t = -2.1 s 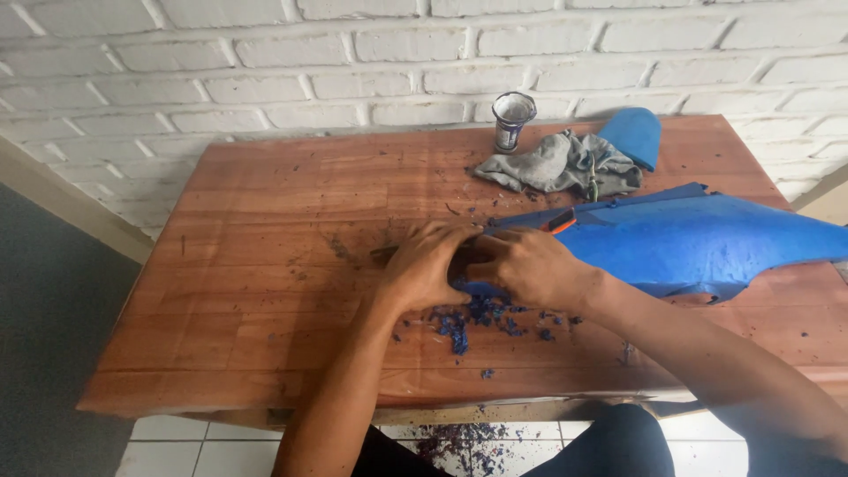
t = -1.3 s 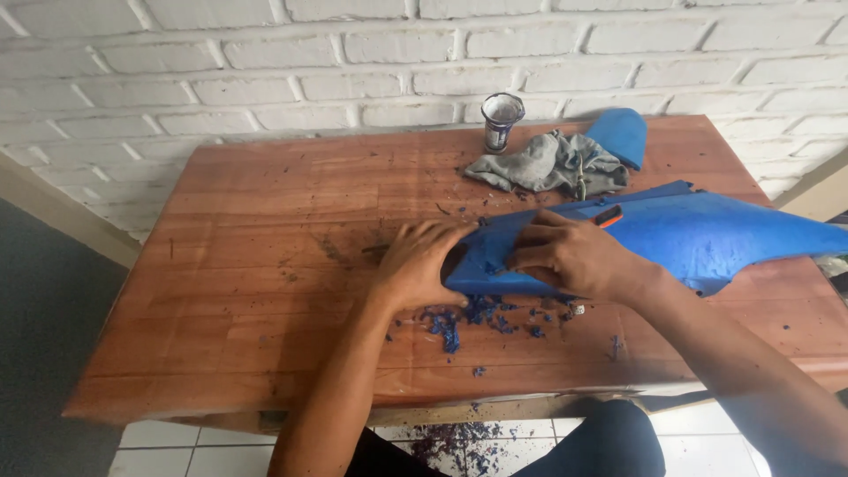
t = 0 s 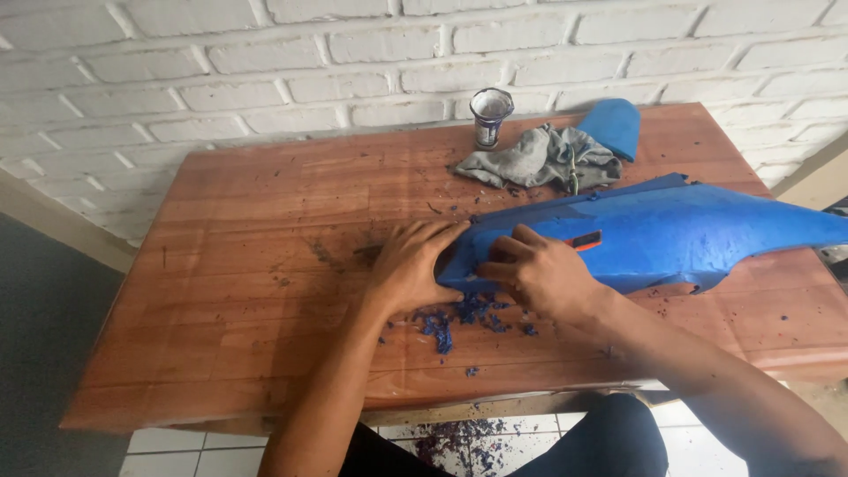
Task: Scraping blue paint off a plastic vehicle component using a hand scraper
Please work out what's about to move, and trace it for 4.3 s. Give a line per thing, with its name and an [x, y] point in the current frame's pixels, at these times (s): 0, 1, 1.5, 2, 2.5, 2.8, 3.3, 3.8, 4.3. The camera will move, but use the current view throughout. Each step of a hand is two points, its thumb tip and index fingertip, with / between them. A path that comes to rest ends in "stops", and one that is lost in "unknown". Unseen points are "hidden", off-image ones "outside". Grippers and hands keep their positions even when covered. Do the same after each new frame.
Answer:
orange and black scraper knife: [582, 242] [598, 236] [596, 250] [596, 254] [596, 236] [586, 236] [581, 252] [581, 235] [579, 248]
left hand: [458, 300]/[469, 221] [484, 291]/[469, 220] [481, 278]/[470, 221] [479, 276]/[471, 222] [486, 285]/[470, 219] [476, 273]/[468, 220] [465, 253]/[467, 221] [477, 281]/[466, 220] [465, 258]/[469, 219]
right hand: [500, 270]/[486, 276] [508, 269]/[503, 277] [504, 265]/[494, 269] [496, 249]/[491, 254] [505, 265]/[500, 275] [491, 257]/[482, 265] [481, 246]/[477, 245] [488, 265]/[486, 268] [477, 252]/[476, 254]

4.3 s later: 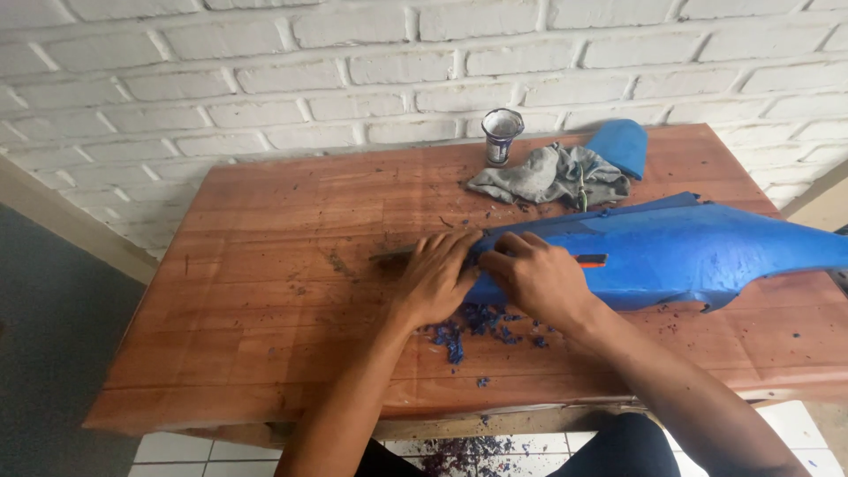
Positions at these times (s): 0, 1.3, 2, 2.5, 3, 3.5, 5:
orange and black scraper knife: [588, 261] [607, 259] [598, 268] [604, 254] [610, 247] [596, 251] [578, 250]
left hand: [477, 270]/[481, 232] [493, 273]/[485, 237] [487, 254]/[479, 240] [490, 255]/[500, 239] [459, 247]/[463, 237] [476, 309]/[478, 233] [478, 290]/[478, 234]
right hand: [489, 264]/[487, 266] [508, 262]/[503, 266] [503, 251]/[503, 251] [507, 239]/[508, 242] [516, 230]/[511, 228] [500, 280]/[506, 279] [484, 274]/[480, 277]

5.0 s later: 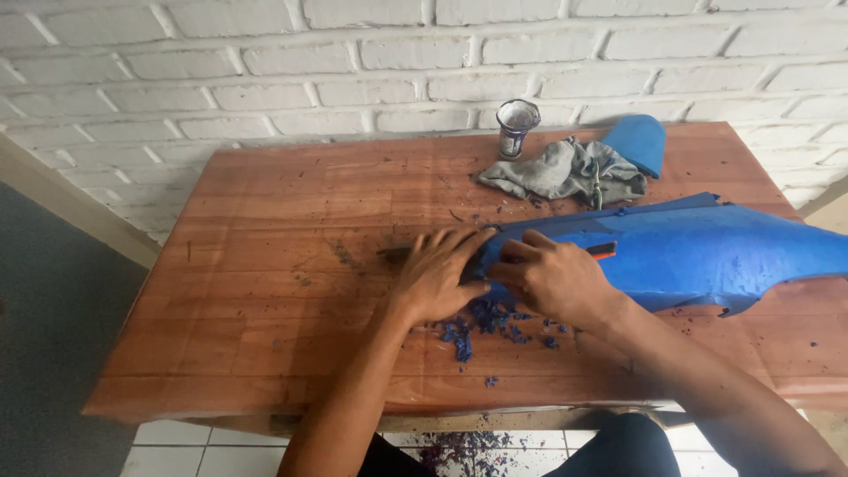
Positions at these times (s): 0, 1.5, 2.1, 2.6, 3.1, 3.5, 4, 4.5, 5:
long blue plastic vehicle panel: [652, 252] [657, 254] [655, 251] [654, 253] [657, 253] [653, 247] [668, 230] [676, 219] [662, 188]
orange and black scraper knife: [599, 252] [591, 256] [589, 243] [577, 248] [579, 274] [640, 263] [670, 290] [665, 320] [668, 296]
left hand: [491, 289]/[493, 231] [483, 290]/[493, 232] [477, 311]/[486, 230] [475, 302]/[483, 231] [478, 299]/[486, 230] [482, 313]/[493, 236] [513, 310]/[525, 236] [515, 305]/[529, 232] [523, 287]/[534, 218]
right hand: [499, 273]/[494, 276] [493, 274]/[487, 276] [494, 284]/[490, 287] [487, 282]/[481, 286] [485, 279]/[480, 280] [532, 246]/[530, 244] [550, 261]/[556, 265] [554, 272]/[561, 274] [563, 255]/[569, 251]

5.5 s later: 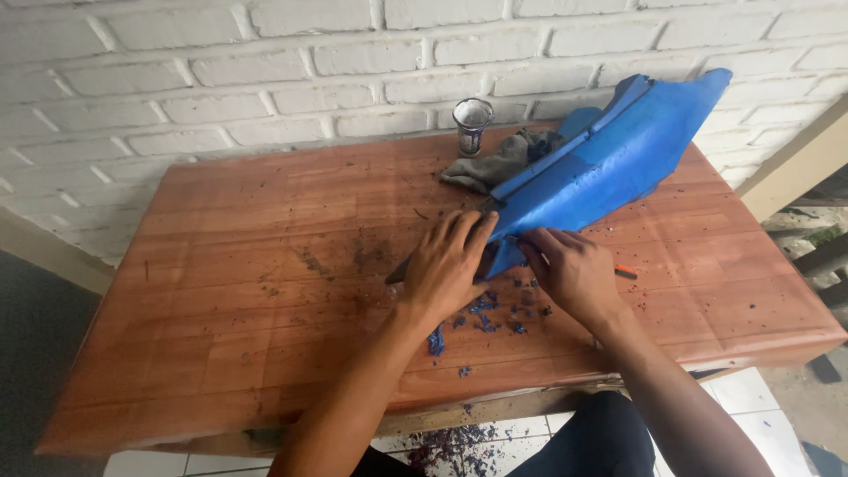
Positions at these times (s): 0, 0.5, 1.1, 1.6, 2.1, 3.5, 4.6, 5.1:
long blue plastic vehicle panel: [599, 170] [599, 168] [600, 167] [603, 169] [600, 167] [599, 169] [590, 210] [590, 208]
orange and black scraper knife: [624, 272] [612, 298] [624, 268] [618, 285] [598, 300] [593, 289] [635, 280] [638, 286]
left hand: [479, 285]/[492, 217] [479, 284]/[493, 216] [479, 282]/[494, 218] [480, 283]/[494, 218] [477, 282]/[492, 215] [482, 285]/[489, 209] [459, 301]/[452, 219] [515, 280]/[485, 197]
right hand: [525, 241]/[529, 242] [511, 269]/[518, 263] [519, 247]/[524, 248] [518, 256]/[525, 254] [498, 294]/[504, 288] [499, 285]/[508, 284] [549, 239]/[541, 233] [549, 240]/[549, 236]

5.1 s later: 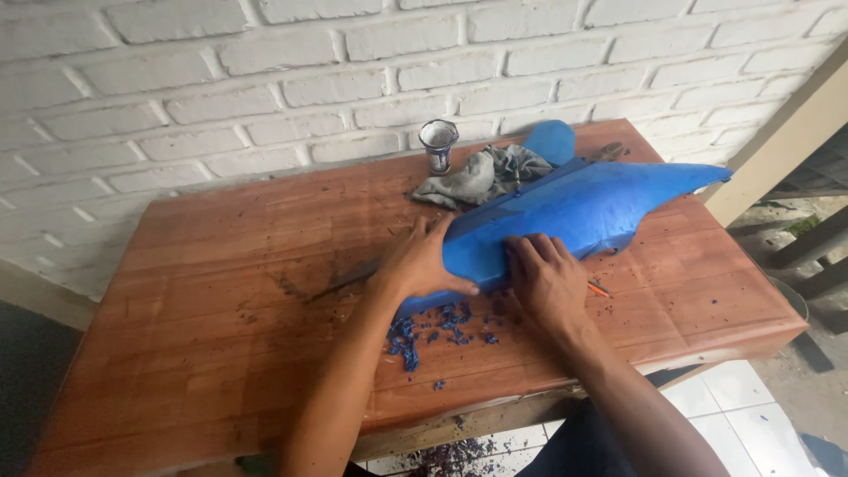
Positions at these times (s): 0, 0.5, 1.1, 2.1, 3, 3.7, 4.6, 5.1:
long blue plastic vehicle panel: [546, 217] [540, 220] [531, 226] [537, 213] [532, 213] [532, 212] stops
orange and black scraper knife: [598, 289] [628, 276] hidden [621, 268] [620, 278] [600, 284] [604, 282] [608, 279]
left hand: [480, 291]/[449, 213] [460, 297]/[448, 207] [457, 294]/[450, 208] [486, 281]/[469, 204] [491, 277]/[469, 205] stops
right hand: [513, 250]/[512, 246] [545, 216]/[564, 194] [571, 201]/[578, 205] [538, 206]/[541, 204] [536, 215]/[536, 213] [506, 232]/[506, 233] [521, 219]/[518, 220] [532, 213]/[530, 213]

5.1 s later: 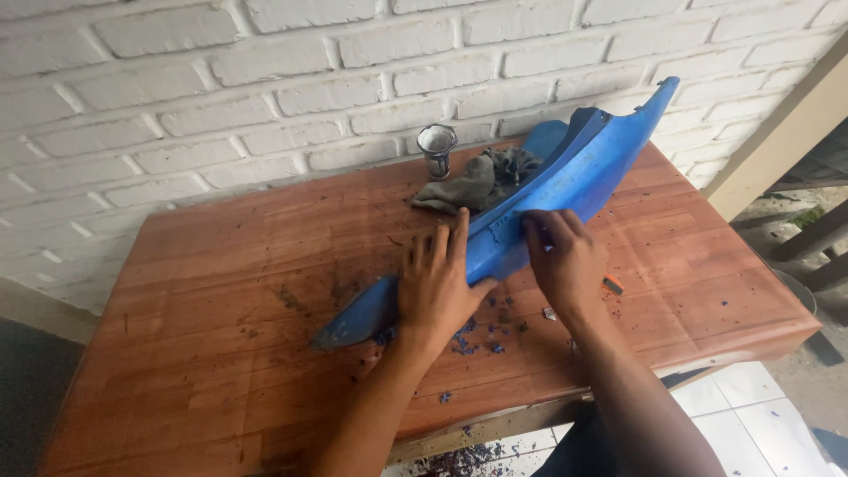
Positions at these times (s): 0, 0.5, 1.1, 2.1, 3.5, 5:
orange and black scraper knife: [612, 285] [597, 278] [614, 282] [613, 284] [611, 288] [598, 297]
right hand: [532, 219]/[530, 219] [504, 231]/[504, 233] [530, 218]/[526, 216] [536, 216]/[531, 213] [529, 222]/[525, 218] [511, 238]/[508, 235]

